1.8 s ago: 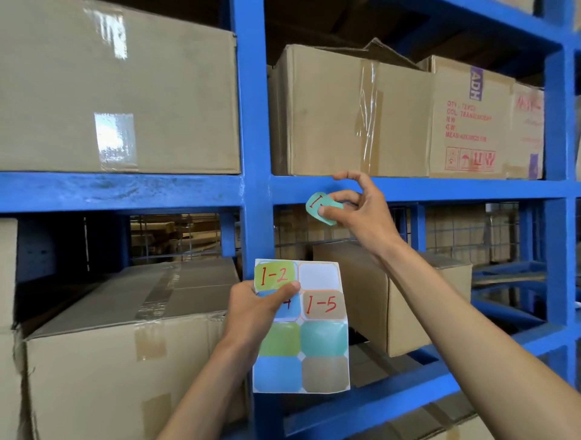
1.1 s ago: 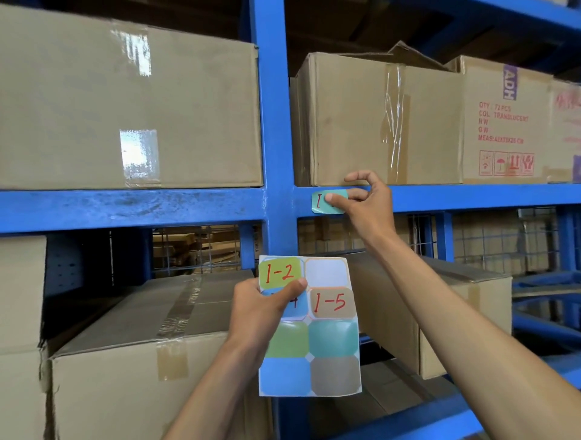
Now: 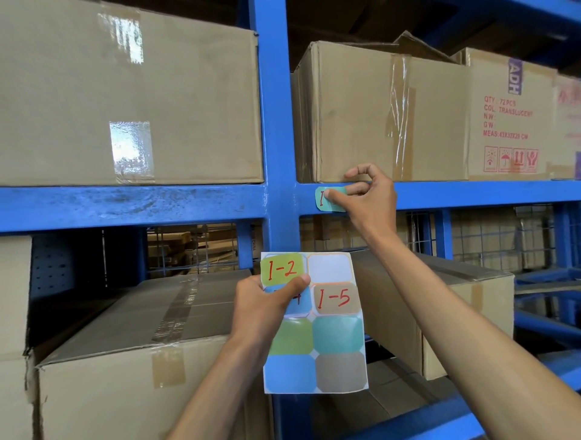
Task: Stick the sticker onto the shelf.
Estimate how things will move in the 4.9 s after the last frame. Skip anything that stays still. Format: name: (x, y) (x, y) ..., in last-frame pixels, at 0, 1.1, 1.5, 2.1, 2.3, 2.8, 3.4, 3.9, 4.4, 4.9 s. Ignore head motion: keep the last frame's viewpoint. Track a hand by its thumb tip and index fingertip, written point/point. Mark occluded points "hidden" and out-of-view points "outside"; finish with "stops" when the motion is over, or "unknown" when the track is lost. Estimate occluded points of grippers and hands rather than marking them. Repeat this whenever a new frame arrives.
sheet of coloured stickers: (313, 321) (312, 326) (305, 329) (310, 351) (310, 367) (326, 433) outside outside outside outside
tan sticker marked 1-5: (335, 298) (336, 301) (327, 304) (330, 323) (332, 335) (347, 395) (366, 424) outside outside outside
green sticker marked 1-2: (282, 269) (281, 272) (272, 275) (273, 296) (272, 311) (286, 359) (285, 409) outside outside outside
blue sticker marked 1-4: (292, 301) (292, 304) (284, 307) (285, 329) (287, 343) (297, 397) outside outside outside outside
left hand: (307, 278)/(299, 279) (306, 281)/(297, 283) (300, 283)/(290, 285) (301, 304)/(293, 306) (299, 319)/(297, 320) (314, 372)/(315, 372) (305, 424)/(304, 431) outside outside outside
right hand: (327, 189)/(348, 181) (345, 208)/(356, 191) (312, 195)/(350, 185) (327, 216)/(344, 207) (326, 283)/(327, 271) (336, 406)/(318, 372) (369, 421)/(367, 418) outside/(381, 424) outside/(392, 426) outside/(359, 424)

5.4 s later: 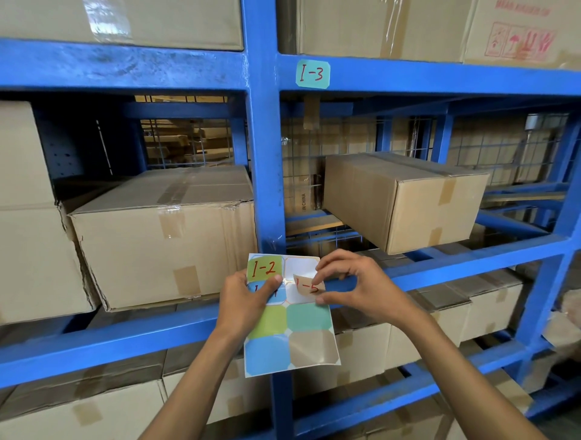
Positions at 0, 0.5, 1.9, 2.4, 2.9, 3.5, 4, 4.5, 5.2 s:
sheet of coloured stickers: (289, 314) (286, 313) (290, 317) (285, 338) (279, 356) (272, 359) (274, 357) (273, 354) (275, 351)
tan sticker marked 1-5: (309, 285) (306, 282) (325, 260) (331, 281) (329, 314) (316, 305) stops
green sticker marked 1-2: (264, 268) (263, 268) (270, 271) (267, 295) (260, 311) (253, 316) (254, 316) (254, 314) (256, 309)
blue sticker marked 1-4: (272, 292) (270, 292) (274, 296) (269, 318) (264, 335) (255, 339) (258, 338) (257, 335) (259, 331)
left hand: (280, 275)/(273, 277) (278, 274)/(274, 276) (284, 279)/(277, 284) (280, 301)/(273, 307) (272, 318)/(265, 327) (264, 322)/(260, 328) (266, 321)/(259, 326) (266, 318)/(257, 324) (269, 315)/(258, 320)
right hand: (315, 300)/(311, 282) (315, 281)/(311, 283) (337, 262)/(334, 263) (343, 289)/(340, 286) (332, 315)/(338, 304) (323, 310)/(326, 311) (323, 310)/(327, 307) (323, 308)/(326, 305) (321, 304)/(327, 303)

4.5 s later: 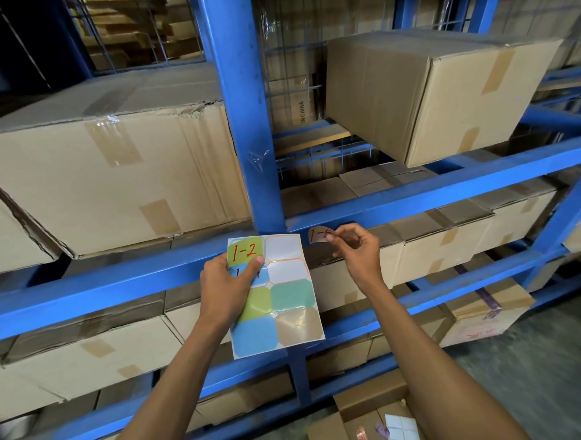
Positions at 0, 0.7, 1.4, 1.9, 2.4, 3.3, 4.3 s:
sheet of coloured stickers: (272, 294) (273, 291) (274, 294) (270, 297) (269, 298) (198, 318) outside
green sticker marked 1-2: (245, 251) (247, 246) (247, 247) (240, 249) (239, 251) (162, 276) outside
blue sticker marked 1-4: (251, 275) (254, 271) (254, 273) (248, 275) (247, 277) (183, 300) outside
left hand: (261, 256)/(251, 262) (263, 252)/(252, 258) (262, 254)/(253, 259) (256, 257)/(251, 262) (254, 257)/(248, 261) (165, 279)/(189, 279) outside
right hand: (328, 237)/(333, 234) (326, 233)/(333, 232) (335, 222)/(346, 233) (314, 243)/(340, 226) (305, 229)/(343, 222) (180, 299)/(201, 270) outside

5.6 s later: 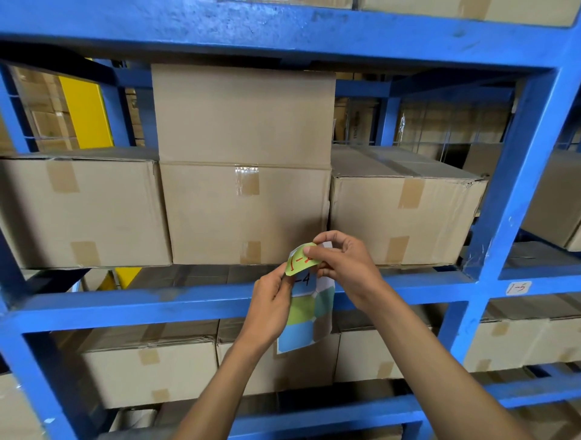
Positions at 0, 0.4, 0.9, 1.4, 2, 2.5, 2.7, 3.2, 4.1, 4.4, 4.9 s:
sheet of coloured stickers: (308, 302) (302, 297) (302, 302) (300, 305) (294, 294) (286, 266) (278, 232) (269, 181) (276, 178) (275, 178) (268, 180)
green sticker marked 1-2: (302, 259) (294, 254) (301, 252) (298, 253) (316, 218) (314, 162) (304, 95) (302, 20) (299, 28) (299, 32) (303, 33)
blue sticker marked 1-4: (302, 281) (297, 278) (299, 283) (295, 286) (284, 274) (275, 244) (263, 209) (251, 155) (259, 154) (259, 153) (249, 155)
left hand: (290, 270)/(304, 261) (287, 260)/(304, 259) (287, 256)/(306, 265) (285, 259)/(296, 281) (271, 246)/(291, 265) (260, 218)/(279, 238) (249, 184)/(267, 206) (236, 130)/(258, 145) (248, 130)/(268, 144) (246, 129)/(267, 143) (234, 128)/(257, 143)
right hand: (302, 249)/(311, 243) (299, 244)/(307, 237) (295, 255)/(298, 251) (298, 247)/(303, 247) (316, 216)/(312, 220) (316, 167)/(320, 162) (313, 103)/(316, 98) (311, 22)/(308, 23) (299, 38)/(299, 34) (301, 50)/(298, 36) (322, 85)/(305, 50)

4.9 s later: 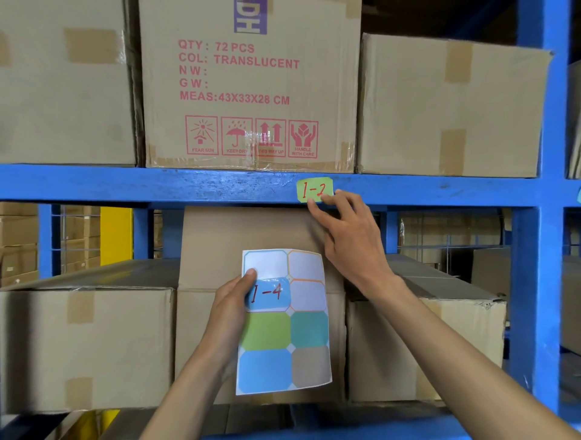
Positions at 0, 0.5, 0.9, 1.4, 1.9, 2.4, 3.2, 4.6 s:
sheet of coloured stickers: (287, 320) (281, 321) (276, 323) (278, 324) (312, 386) (358, 420) outside outside
blue sticker marked 1-4: (269, 294) (262, 295) (258, 298) (259, 299) (294, 360) (353, 402) outside outside
left hand: (256, 270)/(276, 282) (250, 271)/(269, 283) (246, 273)/(265, 285) (246, 275)/(266, 285) (279, 337)/(299, 348) (336, 385)/(351, 383) (312, 430)/(321, 428) outside
right hand: (333, 227)/(317, 201) (313, 212)/(311, 169) (309, 212)/(314, 181) (317, 222)/(299, 216) (322, 350)/(323, 329) (354, 404)/(361, 364) outside/(330, 433) outside

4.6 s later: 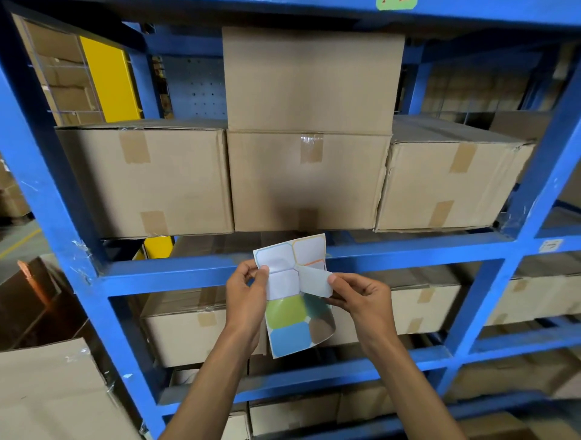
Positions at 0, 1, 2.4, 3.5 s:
sheet of coloured stickers: (295, 296) (308, 292) (278, 291) (278, 291)
blue sticker marked 1-4: (315, 281) (354, 277) (349, 262) (342, 265)
left hand: (263, 266)/(269, 263) (279, 263)/(281, 264) (256, 261)/(258, 260) (256, 261)/(257, 260)
right hand: (329, 278)/(325, 278) (364, 275)/(361, 274) (339, 267)/(345, 261) (332, 287)/(330, 265)

